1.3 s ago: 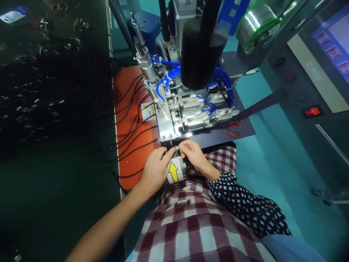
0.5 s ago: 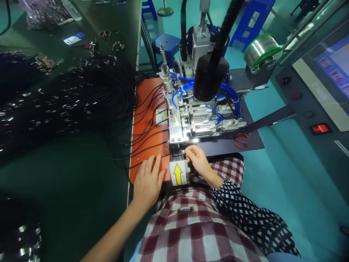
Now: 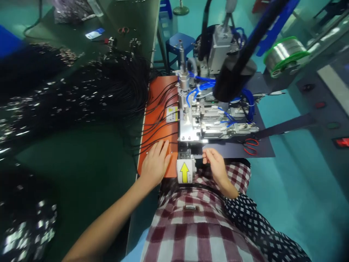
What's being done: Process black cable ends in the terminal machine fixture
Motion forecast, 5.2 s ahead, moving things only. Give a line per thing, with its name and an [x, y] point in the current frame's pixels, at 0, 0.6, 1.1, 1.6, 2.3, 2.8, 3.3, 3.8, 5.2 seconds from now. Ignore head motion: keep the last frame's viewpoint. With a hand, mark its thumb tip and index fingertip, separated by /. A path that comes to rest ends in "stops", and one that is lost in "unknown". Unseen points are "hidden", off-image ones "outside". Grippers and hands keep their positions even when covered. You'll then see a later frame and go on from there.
black cable: [146, 151] [153, 146] stops
left hand: [170, 154]/[169, 141] [145, 184]/[154, 181] [183, 176]/[188, 171] [189, 164]/[192, 170] [186, 164]/[190, 166] [188, 168]/[193, 168] [189, 166]/[190, 172] [191, 166]/[191, 164] [188, 163]/[188, 166]
right hand: [207, 149]/[203, 152] [210, 158]/[208, 159] [193, 165]/[193, 167] [199, 161]/[198, 166] [201, 170]/[194, 165] [197, 162]/[197, 167] [195, 167]/[195, 167] [192, 165]/[195, 167] [191, 161]/[191, 163]

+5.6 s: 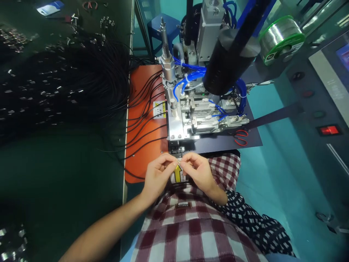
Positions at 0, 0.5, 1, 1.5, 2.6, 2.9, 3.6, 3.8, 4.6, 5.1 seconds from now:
black cable: [135, 176] [135, 176] [135, 176] [135, 176] [138, 174] [136, 175] [132, 167] stops
left hand: [178, 162]/[178, 165] [178, 162]/[178, 165] [178, 161]/[177, 164] [178, 162]/[178, 165] [184, 168]/[179, 170] [183, 168]/[181, 172] [166, 155]/[176, 151] [167, 155]/[176, 150] stops
right hand: [180, 162]/[182, 164] [179, 162]/[182, 164] [179, 162]/[181, 164] [181, 160]/[180, 160] [186, 167]/[188, 172] [187, 165]/[189, 170] [185, 147]/[187, 151] stops

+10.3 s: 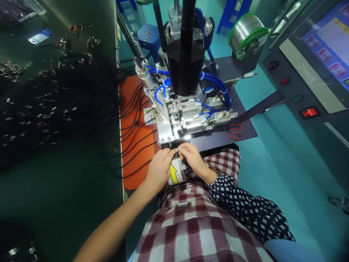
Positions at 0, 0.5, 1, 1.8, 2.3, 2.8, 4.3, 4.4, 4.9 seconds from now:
black cable: [133, 173] [125, 177] [126, 168] hidden hidden hidden hidden hidden hidden
tied bundle of black cables: hidden hidden hidden outside hidden [99, 172] [102, 193] [100, 197] [97, 197]
left hand: [171, 158]/[177, 151] [152, 173]/[151, 158] [154, 162]/[152, 149] outside unknown
right hand: [177, 147]/[179, 151] [177, 147]/[180, 151] [186, 146]/[186, 151] unknown

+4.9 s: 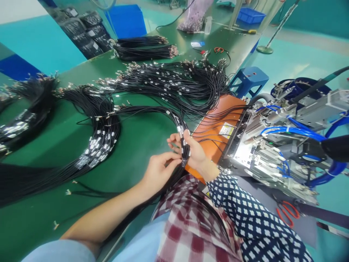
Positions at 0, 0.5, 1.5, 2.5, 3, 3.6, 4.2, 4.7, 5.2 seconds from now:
tied bundle of black cables: [184, 156] [183, 156] [195, 149] [195, 151] [180, 163] [186, 162] [185, 163] [185, 165] [186, 167]
red-handled scissors: [285, 209] [285, 209] [285, 209] [285, 209] [285, 209] [279, 234] [201, 196] [199, 196] [195, 196]
left hand: [182, 161]/[183, 160] [178, 160]/[177, 162] [198, 152]/[196, 150] [191, 150]/[195, 151] [185, 167]/[186, 165] [185, 156]/[198, 154] [183, 156]/[196, 159] [184, 159]/[196, 162] [184, 162]/[196, 167]
right hand: [185, 128]/[179, 142] [185, 127]/[179, 138] [188, 161]/[187, 164] [199, 170]/[195, 160] [271, 214]/[257, 209] [275, 232]/[270, 222] [205, 191]/[194, 207] [202, 190]/[190, 203] [196, 188]/[188, 203]

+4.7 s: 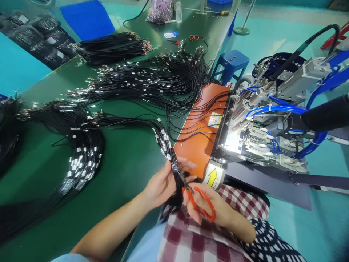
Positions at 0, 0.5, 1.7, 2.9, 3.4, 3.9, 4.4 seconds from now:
tied bundle of black cables: [174, 167] [176, 167] [176, 168] [178, 171] stops
left hand: [172, 160]/[185, 161] [174, 163]/[187, 165] [173, 163]/[188, 164] [174, 165]/[189, 165] stops
right hand: [194, 189]/[186, 204] [188, 188]/[184, 204] [188, 191]/[184, 208] [193, 186]/[186, 213] [189, 189]/[185, 210] stops

